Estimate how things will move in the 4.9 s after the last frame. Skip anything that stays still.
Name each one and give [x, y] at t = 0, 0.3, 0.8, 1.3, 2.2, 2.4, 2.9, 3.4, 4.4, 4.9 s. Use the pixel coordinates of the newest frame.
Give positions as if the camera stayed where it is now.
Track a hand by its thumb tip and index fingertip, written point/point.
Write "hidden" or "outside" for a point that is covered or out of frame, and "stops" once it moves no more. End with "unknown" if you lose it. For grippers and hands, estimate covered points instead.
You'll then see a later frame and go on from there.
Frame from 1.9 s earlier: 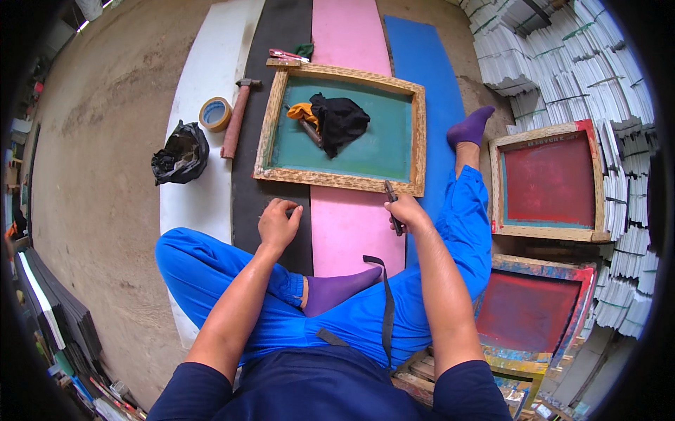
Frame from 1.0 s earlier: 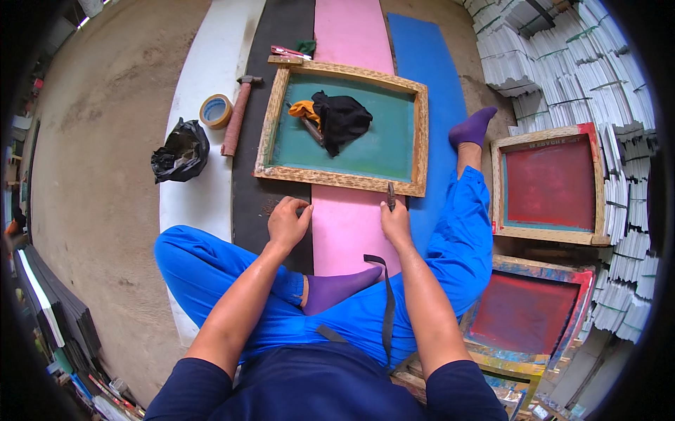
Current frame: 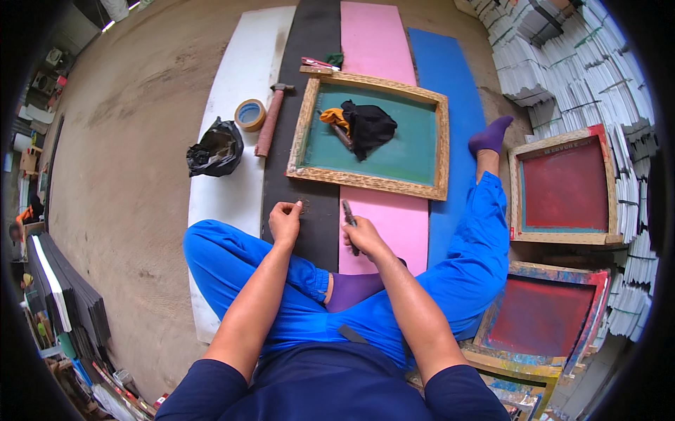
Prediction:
dark metal pliers: [350, 222] [397, 213] [397, 208] [396, 207] [344, 221] [330, 221] [359, 219] [400, 212] [401, 206] [355, 222]
left hand: [299, 202]/[294, 208] [319, 202]/[314, 206] [323, 206]/[318, 209] [326, 205]/[320, 208] [327, 202]/[327, 199] [317, 200]/[319, 202] [299, 206]/[294, 211] [327, 210]/[320, 208] [342, 212]/[335, 207] [327, 202]/[327, 201]
right hand: [342, 224]/[344, 228] [388, 213]/[391, 221] [389, 210]/[391, 218] [392, 210]/[394, 215] [334, 222]/[337, 229] [323, 228]/[324, 231] [350, 220]/[351, 218] [391, 211]/[393, 218] [396, 209]/[397, 209] [347, 229]/[347, 230]

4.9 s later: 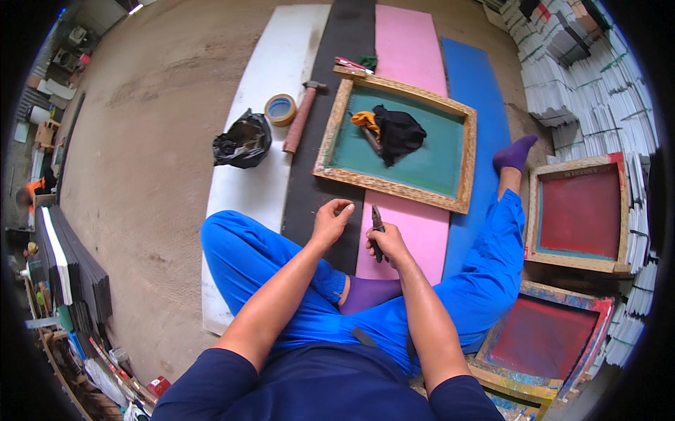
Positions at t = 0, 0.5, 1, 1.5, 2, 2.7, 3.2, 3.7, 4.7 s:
dark metal pliers: [377, 227] [341, 229] [410, 222] [426, 218] [428, 216] [406, 226] [343, 230] [367, 227] [427, 216]
left hand: [352, 204]/[351, 204] [327, 200]/[325, 205] [348, 207]/[343, 207] [357, 213]/[351, 213] [361, 214]/[356, 215] [359, 213]/[356, 211] [336, 205]/[336, 213] [328, 206]/[315, 198] [355, 214]/[349, 206]
right hand: [368, 233]/[368, 234] [336, 234]/[333, 231] [403, 219]/[403, 225] [417, 213]/[419, 219] [422, 215]/[423, 223] [398, 223]/[397, 229] [336, 240]/[336, 239] [361, 229]/[361, 230] [418, 217]/[420, 221]

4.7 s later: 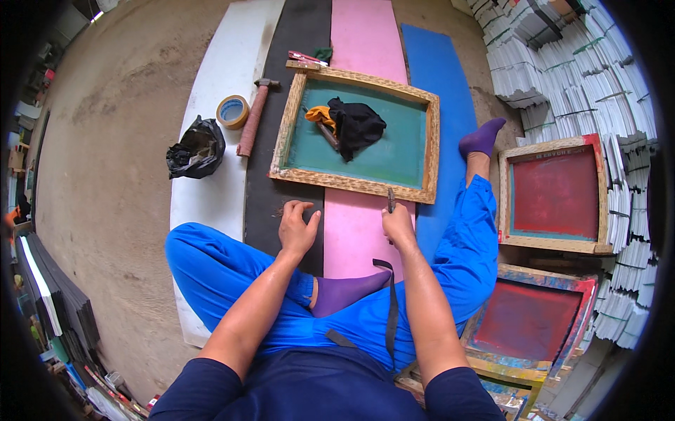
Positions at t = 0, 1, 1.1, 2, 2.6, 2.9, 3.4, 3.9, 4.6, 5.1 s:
dark metal pliers: [391, 207] [311, 226] [308, 226] [393, 208] [399, 207] [400, 207] [395, 209] [394, 205] [306, 227] [324, 225]
left hand: [316, 213]/[309, 206] [299, 204]/[301, 207] [297, 204]/[299, 207] [305, 208]/[301, 212] [309, 204]/[306, 210] [312, 203]/[309, 209] [314, 202]/[312, 208] [309, 204]/[308, 210] [292, 205]/[295, 208] [277, 200]/[280, 211]
right hand: [382, 209]/[385, 213] [305, 231]/[304, 229] [303, 231]/[303, 230] [384, 206]/[387, 214] [389, 204]/[397, 214] [392, 204]/[398, 214] [390, 211]/[393, 216] [386, 207]/[388, 210] [300, 238]/[300, 234] [320, 227]/[320, 228]

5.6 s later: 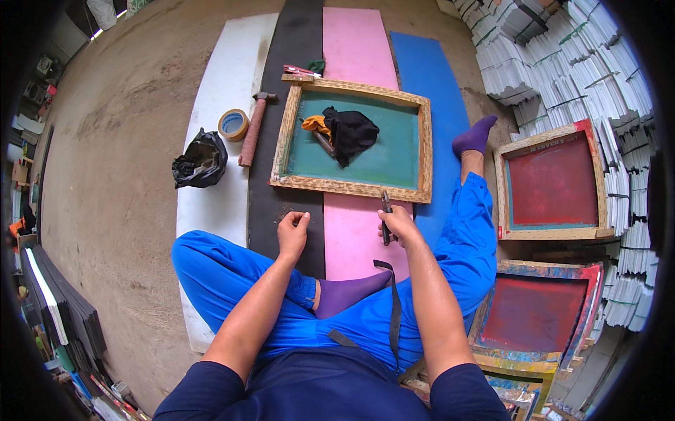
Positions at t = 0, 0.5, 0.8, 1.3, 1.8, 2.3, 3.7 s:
dark metal pliers: [386, 213] [391, 210] [388, 208] [387, 208] [388, 204] [386, 199] [298, 234]
left hand: [307, 214]/[305, 218] [309, 211]/[309, 216] [309, 209]/[309, 214] [306, 209]/[307, 215] [298, 208]/[301, 213] [298, 208]/[301, 215] [281, 207]/[285, 211]
right hand: [378, 212]/[381, 216] [382, 209]/[386, 215] [382, 213]/[384, 219] [385, 210]/[387, 214] [385, 209]/[384, 214] [387, 209]/[386, 215] [294, 239]/[294, 238]

